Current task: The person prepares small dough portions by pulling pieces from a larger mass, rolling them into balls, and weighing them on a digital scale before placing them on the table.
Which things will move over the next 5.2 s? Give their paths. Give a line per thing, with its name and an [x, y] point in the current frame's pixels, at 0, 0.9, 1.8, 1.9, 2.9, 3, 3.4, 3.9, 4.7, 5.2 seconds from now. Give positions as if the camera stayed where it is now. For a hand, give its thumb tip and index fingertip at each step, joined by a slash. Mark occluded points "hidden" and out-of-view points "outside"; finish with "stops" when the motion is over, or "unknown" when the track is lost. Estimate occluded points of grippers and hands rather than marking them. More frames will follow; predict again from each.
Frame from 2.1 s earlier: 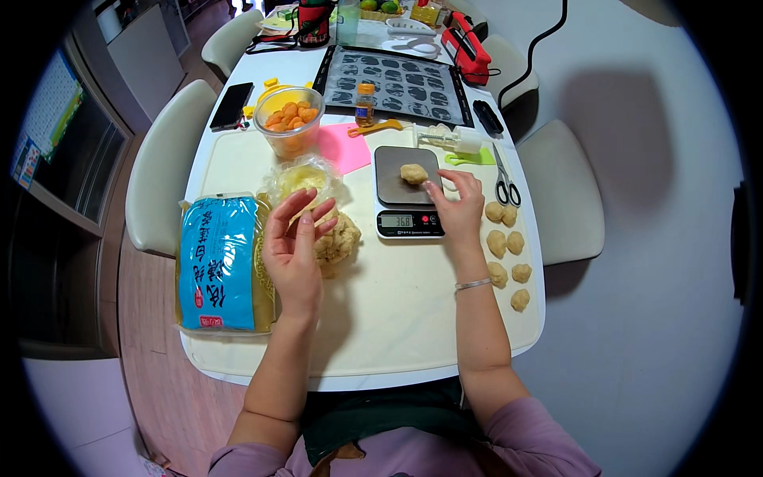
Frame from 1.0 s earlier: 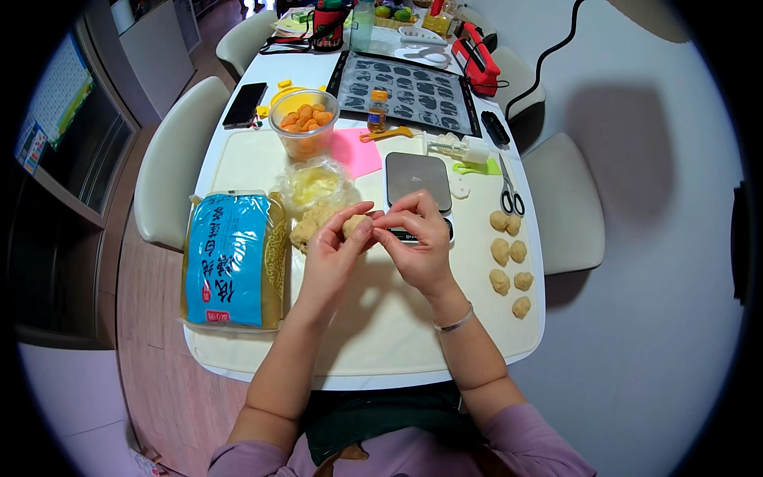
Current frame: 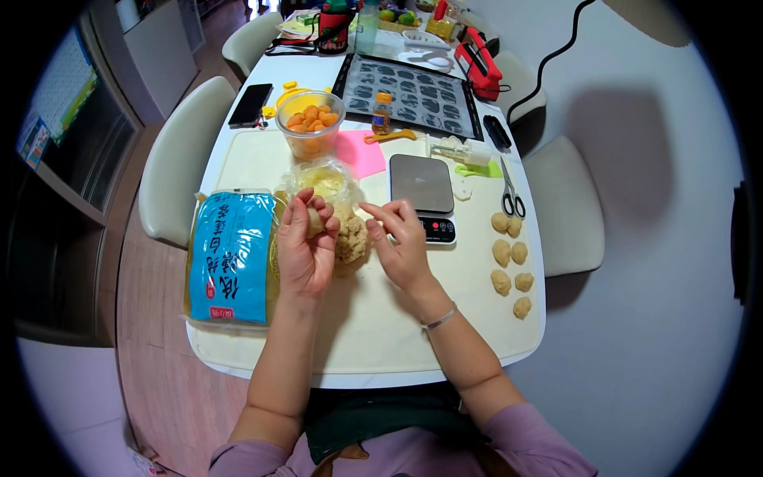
small dough ball: [312, 221] [420, 199] [425, 172] [423, 173] [425, 171] [426, 163] [443, 176] [472, 230] [509, 311] [508, 303]
left hand: [289, 201]/[309, 195] [272, 215]/[307, 181] [274, 217]/[294, 193] [274, 217]/[293, 193] [281, 219]/[288, 198] [286, 217]/[289, 199] [292, 219]/[296, 204] [299, 217]/[304, 210] stops
right hand: [368, 223]/[367, 208] [425, 153]/[404, 181] [420, 171]/[425, 158] [426, 169]/[430, 158] [420, 177]/[425, 155] [429, 167]/[431, 147] [457, 144]/[439, 162] [441, 156]/[437, 197] [494, 310]/[509, 297] [491, 290]/[528, 271]

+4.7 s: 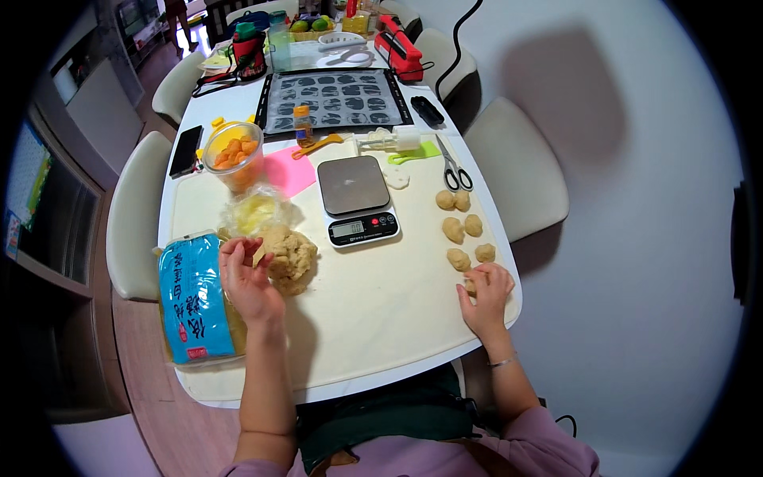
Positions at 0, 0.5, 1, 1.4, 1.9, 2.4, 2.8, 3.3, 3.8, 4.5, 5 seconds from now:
small dough ball: [472, 287] [471, 280] [470, 265] [470, 253] stops
large dough mass: [287, 258] [287, 258] [287, 258] [287, 258] [287, 258] [269, 258] [268, 259] [280, 256] [283, 256] stops
small dough ball: [453, 230] [453, 230] [448, 213] stops
small dough ball: [473, 225] [473, 225] [471, 207] [471, 207] [463, 204] stops
small dough ball: [458, 259] [458, 259] [462, 229] stops
small dough ball: [485, 253] [480, 254] [474, 220] stops
left hand: [236, 248]/[238, 241] [239, 248]/[241, 242] [240, 247]/[243, 241] [242, 247]/[244, 241] [225, 249]/[227, 241] [202, 254]/[198, 243] [209, 253]/[206, 244] [218, 249]/[216, 243] [223, 247]/[221, 241] stops
right hand: [461, 289]/[472, 273] [454, 270]/[487, 241] [449, 234]/[477, 208] [454, 225]/[488, 199] [442, 208]/[466, 185] [286, 288]/[280, 239] [295, 299]/[281, 259] [305, 321]/[291, 278] [307, 321]/[297, 287] [287, 290]/[319, 256] [300, 282]/[318, 267]

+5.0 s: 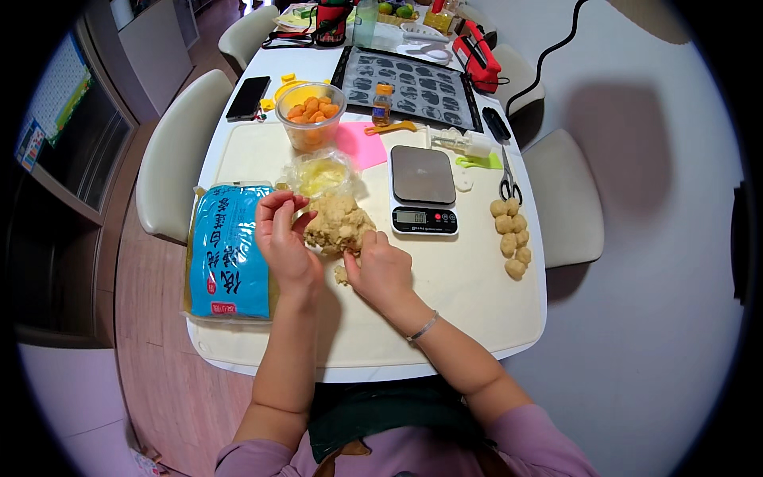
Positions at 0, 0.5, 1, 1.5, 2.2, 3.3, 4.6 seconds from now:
small dough ball: hidden hidden [368, 263] [372, 274] [379, 290] hidden [400, 290]
left hand: [287, 202]/[287, 195] [282, 200]/[280, 192] [281, 201]/[280, 193] [287, 201]/[287, 194] [288, 201]/[287, 194] [293, 203]/[293, 195] [309, 204]/[311, 197]
right hand: [347, 257]/[369, 246] [346, 273]/[362, 254] [351, 277]/[385, 252] [357, 255]/[372, 250] [353, 246]/[357, 232] [361, 257]/[376, 245] [385, 264]/[378, 271]

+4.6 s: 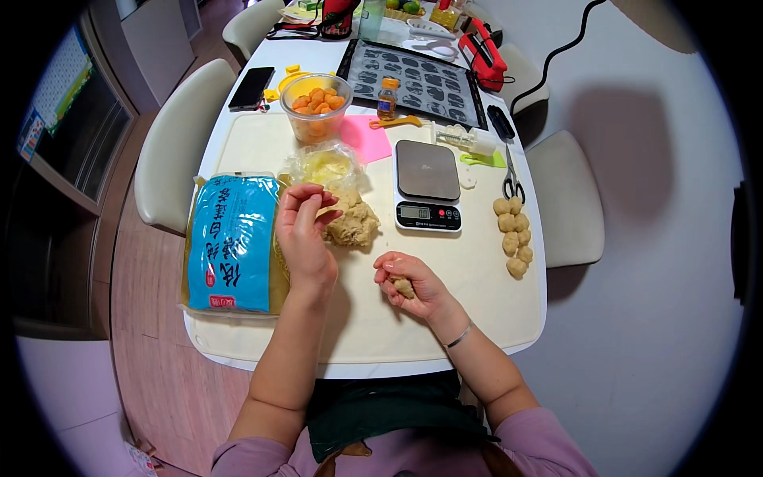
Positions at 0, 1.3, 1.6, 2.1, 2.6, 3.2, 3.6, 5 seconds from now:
small dough ball: [403, 286] hidden [379, 271] hidden hidden [454, 175] [438, 163] [438, 163]
left hand: [314, 196]/[316, 189] [317, 196]/[318, 189] [320, 195]/[321, 188] [320, 196]/[322, 190] [321, 195]/[321, 189] [315, 194]/[316, 188] [300, 192]/[300, 187] [328, 195]/[330, 190]
right hand: [388, 259]/[381, 267] [374, 268]/[373, 261] [372, 284]/[381, 250] [361, 268]/[377, 261] [411, 242]/[416, 282] [439, 174]/[442, 166] [394, 197]/[414, 181] [370, 242]/[373, 233]

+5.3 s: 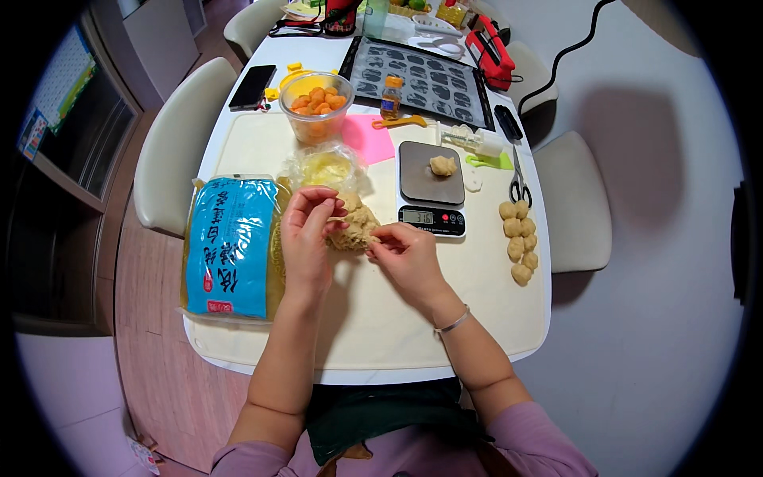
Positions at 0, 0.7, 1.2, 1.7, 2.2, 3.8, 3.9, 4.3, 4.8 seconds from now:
left hand: [329, 200]/[332, 194] [383, 223]/[390, 220] [391, 242]/[389, 247] [388, 239]/[391, 243] [376, 218]/[381, 223] [349, 202]/[353, 193] [349, 203]/[349, 188] [364, 215]/[362, 193] [366, 214]/[369, 203]
right hand: [373, 243]/[373, 235] [388, 233]/[385, 218] [391, 255]/[385, 233] [393, 248]/[392, 240] [450, 174]/[448, 168] [477, 157]/[473, 158] [469, 162]/[465, 160] [382, 212]/[380, 204] [453, 159]/[457, 161]

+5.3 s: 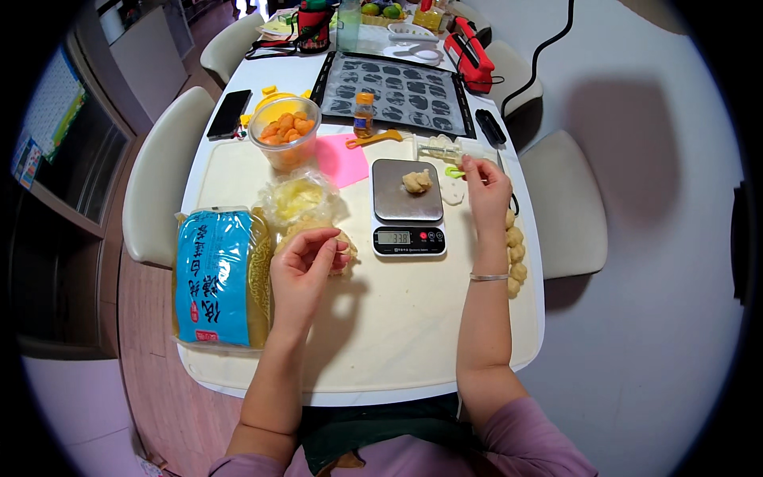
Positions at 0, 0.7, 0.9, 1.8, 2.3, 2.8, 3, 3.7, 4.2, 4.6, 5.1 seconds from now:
small dough ball: [416, 181] [416, 181] [416, 181] [413, 176] [412, 174] [468, 166] [450, 189] [410, 234] [384, 246] [362, 256] [367, 268]
left hand: [333, 241]/[336, 231] [333, 242]/[336, 232] [333, 243]/[336, 232] [332, 241]/[337, 232] [337, 244]/[343, 236] [408, 300]/[407, 275] [416, 308]/[414, 268] [353, 250]/[357, 240] [324, 238]/[327, 228] [323, 236]/[325, 226] [314, 234]/[318, 223]
right hand: [464, 160]/[461, 166] [457, 164]/[456, 173] [445, 164]/[447, 162] [439, 149]/[433, 151] [396, 178]/[408, 161] [455, 154]/[454, 143] [447, 164]/[438, 159] [424, 206]/[400, 219] [371, 240]/[379, 274] [377, 231]/[354, 232] [348, 266]/[341, 261]

